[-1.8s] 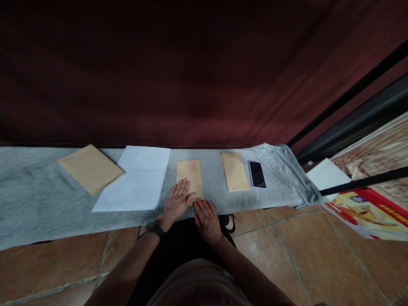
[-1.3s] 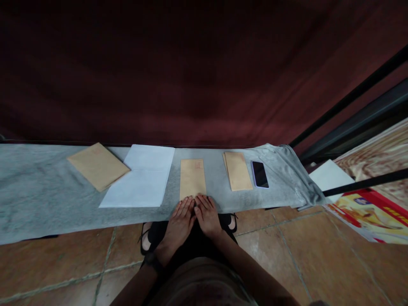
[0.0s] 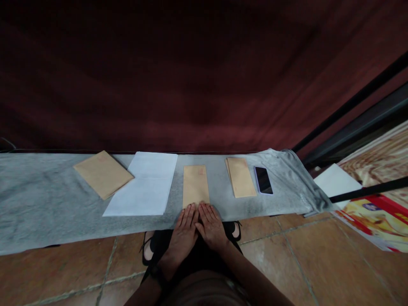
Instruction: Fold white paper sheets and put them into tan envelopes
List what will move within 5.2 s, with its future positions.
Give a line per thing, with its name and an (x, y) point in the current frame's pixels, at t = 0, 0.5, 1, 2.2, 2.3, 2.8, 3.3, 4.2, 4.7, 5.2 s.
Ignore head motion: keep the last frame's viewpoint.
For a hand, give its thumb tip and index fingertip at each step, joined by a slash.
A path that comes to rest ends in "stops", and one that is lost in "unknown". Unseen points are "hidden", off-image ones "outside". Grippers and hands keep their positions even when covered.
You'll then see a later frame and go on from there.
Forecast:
left hand: (195, 227)/(199, 209) (205, 215)/(202, 200) (209, 183)/(205, 172) (195, 226)/(195, 210) stops
right hand: (197, 225)/(199, 208) (201, 224)/(199, 209) (201, 225)/(199, 208) (202, 224)/(204, 208) (201, 223)/(204, 208) (200, 225)/(203, 209) (201, 220)/(202, 206) (199, 209)/(193, 215) (204, 222)/(201, 208) (204, 222)/(201, 208)

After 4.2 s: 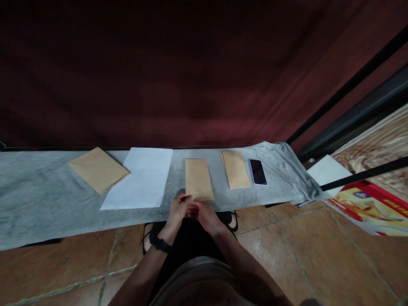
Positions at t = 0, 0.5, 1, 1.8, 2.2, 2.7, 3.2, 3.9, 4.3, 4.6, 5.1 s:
left hand: (194, 195)/(190, 199) (190, 197)/(187, 200) (204, 176)/(202, 167) (209, 188)/(210, 178) (204, 213)/(207, 198) (205, 215)/(207, 201) (192, 208)/(201, 202) (191, 209)/(200, 203) (191, 209)/(198, 206) (198, 207)/(203, 199) (198, 190)/(199, 179)
right hand: (194, 200)/(188, 206) (200, 212)/(196, 199) (200, 213)/(196, 200) (205, 211)/(199, 204) (208, 198)/(202, 193) (198, 178)/(198, 168) (202, 186)/(200, 175) (202, 185)/(198, 176) (194, 180)/(191, 172) (196, 178)/(194, 168) (199, 210)/(196, 196)

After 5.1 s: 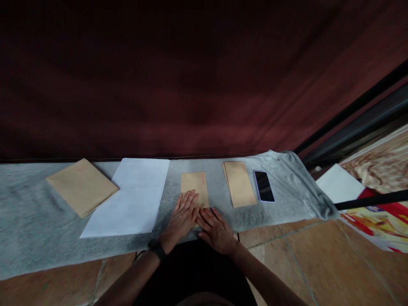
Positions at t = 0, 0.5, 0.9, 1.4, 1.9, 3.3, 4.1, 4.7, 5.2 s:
left hand: (197, 210)/(198, 195) (204, 187)/(203, 176) (204, 197)/(207, 187) (198, 241)/(201, 221) (195, 246)/(198, 226) (198, 247)/(199, 227) (206, 205)/(204, 192) (202, 202)/(201, 189) (191, 240)/(194, 224)
right hand: (198, 236)/(195, 219) (201, 235)/(195, 224) (204, 233)/(198, 229) (205, 234)/(197, 225) (201, 241)/(199, 225) (198, 229)/(197, 213) (201, 239)/(200, 222) (201, 238)/(198, 222) (207, 228)/(205, 215)

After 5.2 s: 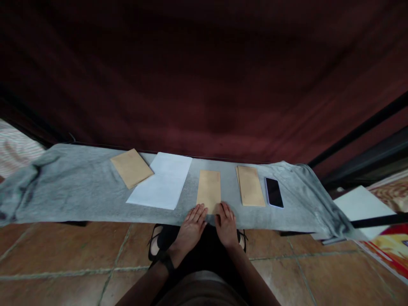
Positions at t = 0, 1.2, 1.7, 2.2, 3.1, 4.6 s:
tan envelope: (209, 191) (206, 184) (220, 182) (210, 181) (207, 193) (207, 192)
left hand: (204, 222)/(208, 210) (199, 208)/(199, 207) (213, 223)/(218, 216) (204, 208)/(204, 209) (197, 208)/(196, 204) (202, 223)/(208, 207)
right hand: (218, 216)/(217, 206) (216, 204)/(215, 199) unknown

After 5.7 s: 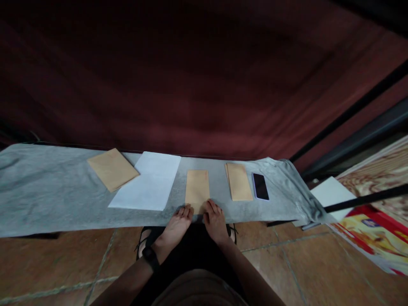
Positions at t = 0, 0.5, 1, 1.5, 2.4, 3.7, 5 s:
tan envelope: (198, 190) (199, 190) (196, 189) (204, 183) (200, 190) (200, 190) (196, 193)
left hand: (183, 218)/(194, 210) (190, 213)/(192, 206) (194, 208)/(193, 209) (196, 205)/(194, 204) (207, 191)/(207, 182) (205, 220)/(211, 210) (188, 220)/(192, 212)
right hand: (207, 214)/(205, 203) (208, 204)/(205, 202) (211, 202)/(208, 201) (214, 203)/(212, 208) (199, 221)/(196, 209) (213, 209)/(207, 203) (207, 211)/(201, 203)

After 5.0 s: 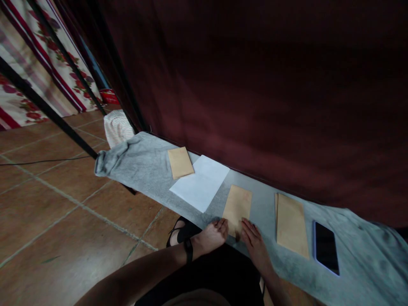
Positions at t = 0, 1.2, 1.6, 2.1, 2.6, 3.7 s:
tan envelope: (237, 210) (238, 208) (238, 208) (238, 208) (238, 208) (261, 210)
left hand: (223, 234)/(229, 228) (229, 238)/(239, 235) (226, 236)/(240, 233) (236, 230)/(242, 227) (248, 209)/(252, 200) (248, 225)/(244, 219)
right hand: (244, 235)/(240, 223) (237, 225)/(236, 212) (242, 206)/(245, 194) (236, 245)/(238, 228) (235, 248)/(239, 229) unknown

